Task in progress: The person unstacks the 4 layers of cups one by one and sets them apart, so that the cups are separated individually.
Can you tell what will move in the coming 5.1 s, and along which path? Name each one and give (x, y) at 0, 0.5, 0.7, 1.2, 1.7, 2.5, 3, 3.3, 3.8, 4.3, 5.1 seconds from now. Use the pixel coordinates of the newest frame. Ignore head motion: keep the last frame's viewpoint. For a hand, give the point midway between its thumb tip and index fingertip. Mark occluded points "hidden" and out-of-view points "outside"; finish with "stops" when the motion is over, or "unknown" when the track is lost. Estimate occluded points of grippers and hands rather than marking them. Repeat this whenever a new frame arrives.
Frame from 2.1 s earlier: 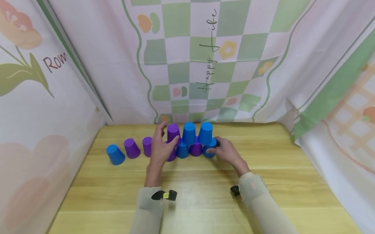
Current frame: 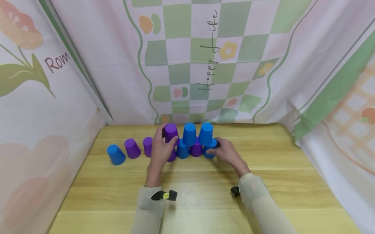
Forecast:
purple plastic cup: (171, 134) (166, 138) (161, 139) (152, 147) (140, 159) (122, 168) (115, 168) stops
left hand: (180, 130) (174, 134) (170, 136) (160, 143) (148, 156) (128, 164) (122, 164) (122, 164) (121, 164) (120, 164) (115, 159)

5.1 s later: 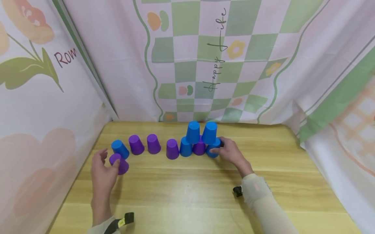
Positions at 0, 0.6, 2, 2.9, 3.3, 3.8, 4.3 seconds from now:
left hand: (120, 155) (137, 148) (200, 125) (203, 126) (203, 127) stops

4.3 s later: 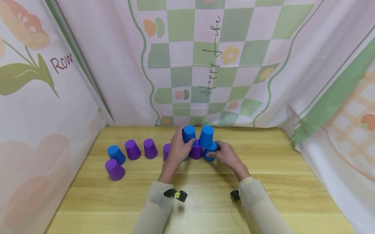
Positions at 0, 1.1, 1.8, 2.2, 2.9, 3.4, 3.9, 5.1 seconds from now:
blue plastic cup: (189, 136) (181, 138) (174, 141) (168, 143) (160, 147) (152, 149) (143, 151) (135, 158)
left hand: (198, 132) (189, 134) (184, 138) (177, 140) (168, 144) (159, 145) (150, 147) (142, 154)

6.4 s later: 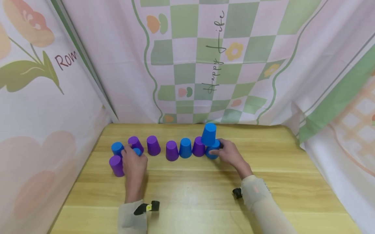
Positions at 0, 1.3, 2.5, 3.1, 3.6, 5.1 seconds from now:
left hand: (143, 150) (165, 138) (203, 133) (215, 129) (219, 128) (216, 128)

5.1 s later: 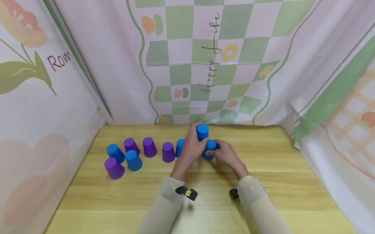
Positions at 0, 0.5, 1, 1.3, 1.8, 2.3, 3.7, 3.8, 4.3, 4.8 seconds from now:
blue plastic cup: (202, 134) (195, 136) (187, 141) (181, 141) (172, 140) (160, 142) (154, 155) stops
left hand: (212, 128) (204, 131) (196, 137) (191, 137) (182, 136) (169, 137) (161, 150) (161, 151) stops

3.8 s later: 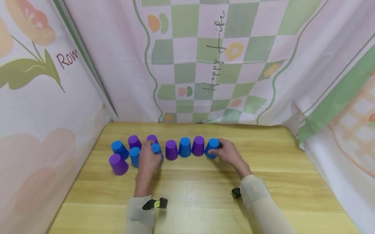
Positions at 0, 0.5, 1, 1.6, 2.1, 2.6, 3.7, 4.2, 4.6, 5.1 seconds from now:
left hand: (164, 149) (163, 151) (163, 151) (163, 149) (163, 142) (170, 138) (182, 139) (181, 141) stops

